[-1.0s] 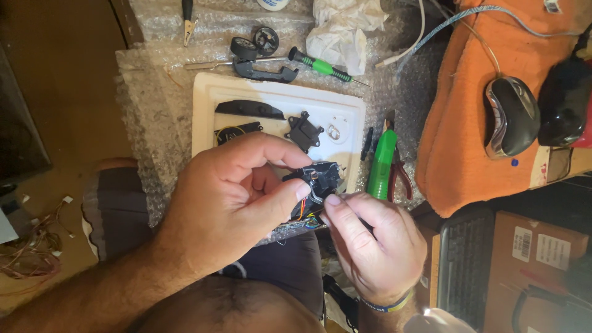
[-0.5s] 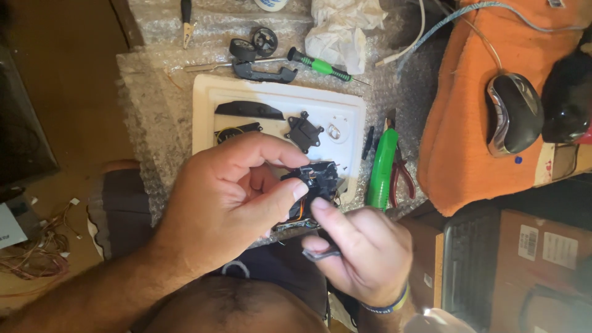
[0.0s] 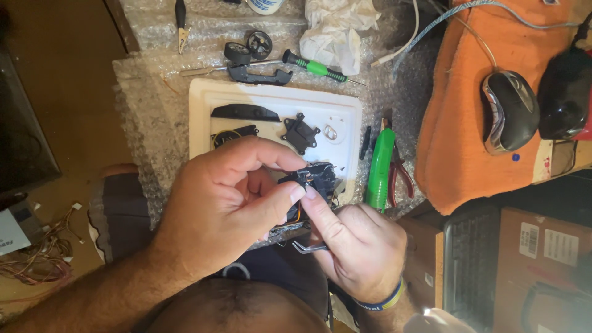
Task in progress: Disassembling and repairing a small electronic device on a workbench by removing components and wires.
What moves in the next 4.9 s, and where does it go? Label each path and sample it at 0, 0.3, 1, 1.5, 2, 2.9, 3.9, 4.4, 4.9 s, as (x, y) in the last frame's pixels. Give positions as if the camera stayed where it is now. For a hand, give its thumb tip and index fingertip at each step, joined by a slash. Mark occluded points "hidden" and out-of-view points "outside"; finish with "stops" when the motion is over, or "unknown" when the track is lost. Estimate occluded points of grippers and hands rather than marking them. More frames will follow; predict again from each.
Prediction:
curved metal tweezers: (314, 248) (313, 245) (312, 246) (316, 264) (350, 201) (321, 258) (324, 204) stops
right hand: (309, 229)/(310, 192) (308, 232)/(309, 191) (312, 226)/(310, 193) (315, 231)/(314, 205) (311, 193)/(338, 177) (320, 220)/(315, 195) (333, 212)/(341, 201) (339, 215)/(337, 202) (341, 215)/(337, 203)

